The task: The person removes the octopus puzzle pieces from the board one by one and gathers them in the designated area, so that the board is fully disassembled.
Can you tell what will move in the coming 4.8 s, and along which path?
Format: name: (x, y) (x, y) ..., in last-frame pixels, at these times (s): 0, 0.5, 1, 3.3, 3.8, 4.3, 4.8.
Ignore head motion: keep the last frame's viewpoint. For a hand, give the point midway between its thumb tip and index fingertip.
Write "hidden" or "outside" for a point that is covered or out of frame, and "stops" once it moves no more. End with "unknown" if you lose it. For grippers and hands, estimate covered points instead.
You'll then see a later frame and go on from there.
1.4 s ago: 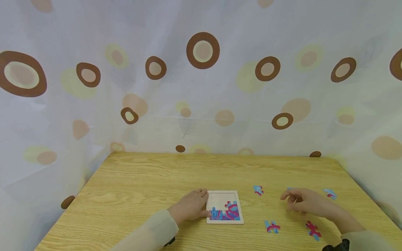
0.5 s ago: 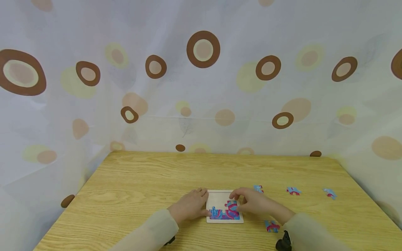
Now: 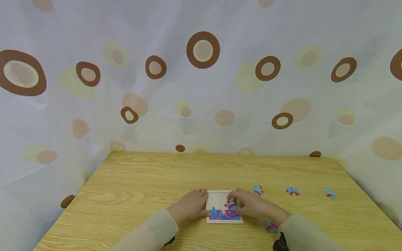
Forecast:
blue and magenta puzzle piece: (232, 206) (233, 205) (233, 206) hidden hidden (355, 231) (355, 231)

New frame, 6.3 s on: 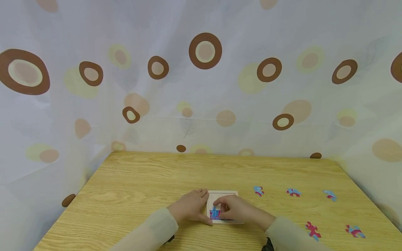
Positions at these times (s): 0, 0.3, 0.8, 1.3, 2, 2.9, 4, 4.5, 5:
blue and purple corner puzzle piece: (215, 214) (215, 214) (216, 213) (216, 212) (218, 213) (221, 211) (262, 234) hidden hidden
right hand: (220, 208) (219, 210) (220, 209) (222, 204) (224, 204) (227, 201) (267, 225) outside unknown

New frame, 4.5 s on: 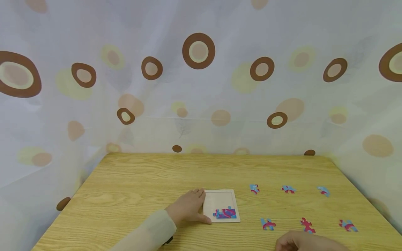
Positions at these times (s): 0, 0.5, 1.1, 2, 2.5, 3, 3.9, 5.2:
purple and magenta edge puzzle piece: (220, 214) (220, 214) (220, 214) (219, 213) (220, 213) (220, 211) (283, 228) hidden

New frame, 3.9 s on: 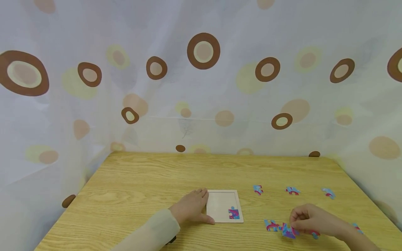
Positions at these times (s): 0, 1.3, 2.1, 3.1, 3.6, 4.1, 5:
right hand: (294, 221) outside (260, 202) (236, 207) (237, 205) (238, 203) unknown

